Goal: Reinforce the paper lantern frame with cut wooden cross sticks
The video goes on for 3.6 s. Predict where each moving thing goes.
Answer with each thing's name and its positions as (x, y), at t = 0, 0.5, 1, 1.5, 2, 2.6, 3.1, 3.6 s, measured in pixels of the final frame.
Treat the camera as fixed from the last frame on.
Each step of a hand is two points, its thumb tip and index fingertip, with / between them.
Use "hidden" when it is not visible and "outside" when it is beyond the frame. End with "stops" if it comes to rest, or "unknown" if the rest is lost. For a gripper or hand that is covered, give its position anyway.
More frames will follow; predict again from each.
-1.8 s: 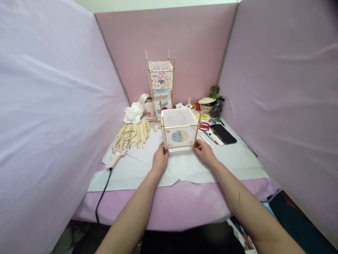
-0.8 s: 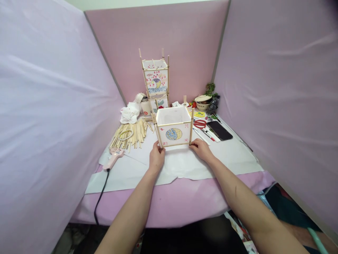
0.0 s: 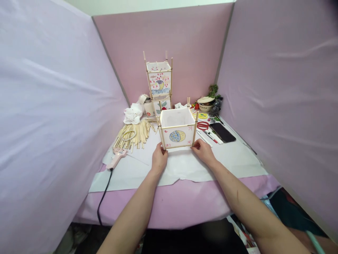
right hand: (193, 147)/(195, 147) (193, 148)/(194, 147) (193, 148)/(193, 142) (193, 148)/(193, 139) (194, 142)/(194, 139) (196, 142)/(195, 140) stops

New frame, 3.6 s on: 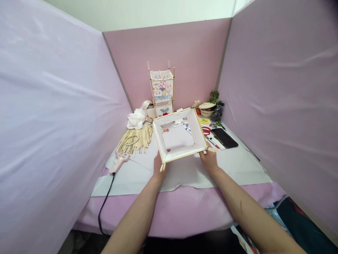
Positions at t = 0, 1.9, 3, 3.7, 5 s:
small pink and orange beads: (166, 130) hidden (198, 160) (192, 161) hidden
right hand: (200, 148)/(197, 144) (198, 144)/(198, 143) (204, 147)/(202, 146) (195, 167)/(190, 163) (202, 123)/(204, 123)

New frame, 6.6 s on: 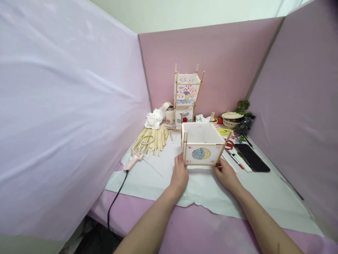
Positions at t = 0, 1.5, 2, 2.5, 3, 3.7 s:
wooden ring: (147, 140) (147, 140) (148, 131) (147, 138) stops

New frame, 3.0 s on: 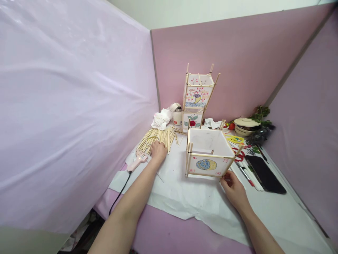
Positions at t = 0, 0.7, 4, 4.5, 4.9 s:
wooden ring: (152, 140) (153, 141) (166, 134) stops
long wooden stick: hidden hidden hidden (166, 126) (204, 129)
left hand: (164, 148)/(164, 147) (160, 143)/(158, 141) unknown
right hand: (220, 178)/(221, 171) (220, 178)/(221, 172) (220, 177)/(220, 171) (223, 180)/(222, 170) (252, 160)/(251, 155)

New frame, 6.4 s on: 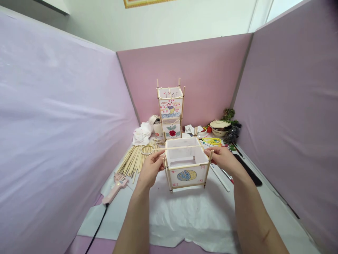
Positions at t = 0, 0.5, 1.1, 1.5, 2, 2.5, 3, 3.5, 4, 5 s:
left hand: (168, 156)/(168, 151) (169, 154)/(167, 150) (163, 149)/(161, 153) (163, 147)/(162, 147) (161, 147)/(160, 149) (162, 147)/(159, 150) (163, 148)/(162, 151) stops
right hand: (204, 151)/(206, 159) (204, 152)/(208, 161) (209, 146)/(208, 147) (207, 145)/(206, 145) (203, 146)/(204, 147) (203, 145)/(206, 150) (205, 144)/(208, 150) (202, 146)/(202, 147) (202, 146)/(204, 148) (207, 151)/(198, 147)

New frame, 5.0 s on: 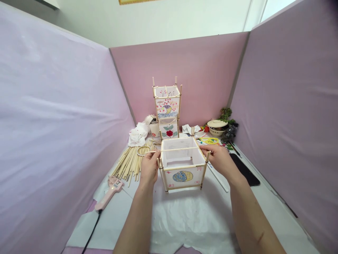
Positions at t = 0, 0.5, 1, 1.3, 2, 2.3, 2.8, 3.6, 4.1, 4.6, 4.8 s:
long wooden stick: (174, 150) (174, 150) (173, 150) (173, 149) (175, 149) (177, 147) (129, 137) (136, 156) (162, 140) (179, 147) (180, 147)
left hand: (161, 150)/(159, 151) (161, 150)/(159, 151) (160, 150)/(158, 152) (158, 153)/(160, 157) (159, 150)/(160, 146) (157, 152)/(154, 154) (123, 153)/(123, 156) (123, 161)/(125, 161) (141, 126)/(140, 130) (164, 131)/(162, 136) (166, 132)/(164, 137)
right hand: (205, 152)/(196, 148) (205, 154)/(194, 148) (204, 154)/(195, 147) (205, 154)/(195, 147) (207, 153)/(199, 145) (209, 151)/(202, 143) (219, 146)/(216, 138) (211, 149)/(208, 143) (212, 145)/(209, 142) (210, 145)/(205, 143) (214, 144)/(208, 141)

